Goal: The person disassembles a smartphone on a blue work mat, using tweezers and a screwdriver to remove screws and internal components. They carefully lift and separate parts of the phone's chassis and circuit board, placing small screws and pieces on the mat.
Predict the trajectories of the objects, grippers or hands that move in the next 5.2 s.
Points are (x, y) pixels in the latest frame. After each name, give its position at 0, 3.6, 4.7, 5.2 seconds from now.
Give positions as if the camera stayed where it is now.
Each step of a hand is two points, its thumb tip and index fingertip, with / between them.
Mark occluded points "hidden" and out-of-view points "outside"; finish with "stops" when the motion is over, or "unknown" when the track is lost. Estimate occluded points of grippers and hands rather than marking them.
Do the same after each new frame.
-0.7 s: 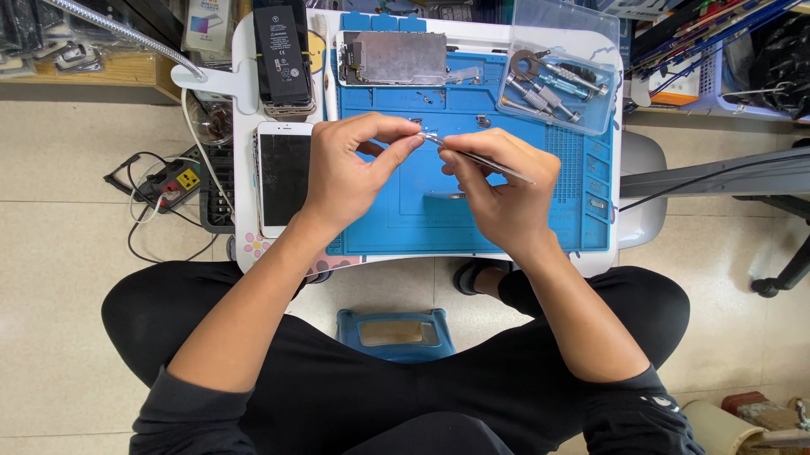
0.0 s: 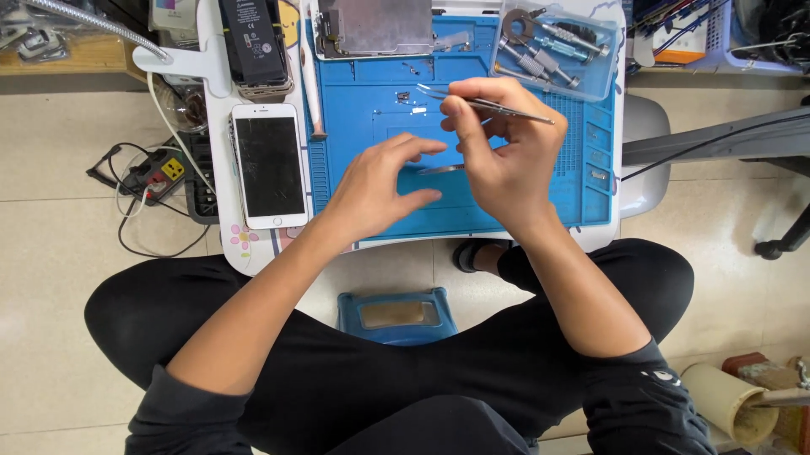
phone screen assembly with metal backplate: (375, 27) hidden hidden (416, 207)
left hand: (441, 194)/(447, 150) (416, 210)/(395, 204) unknown
right hand: (456, 98)/(454, 92) (543, 410)/(548, 393) (471, 341)/(493, 332) (461, 363)/(458, 339)

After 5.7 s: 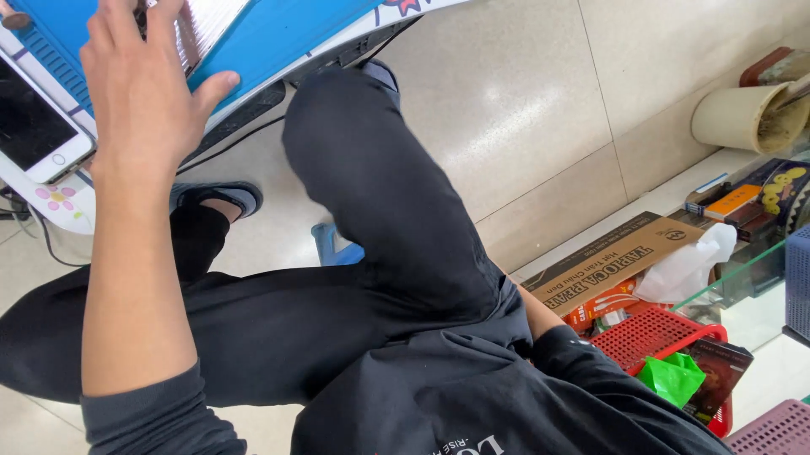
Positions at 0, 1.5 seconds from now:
left hand: (231, 73)/outside (223, 81)/(167, 12)
right hand: (452, 225)/(444, 222) (396, 313)/(397, 294)

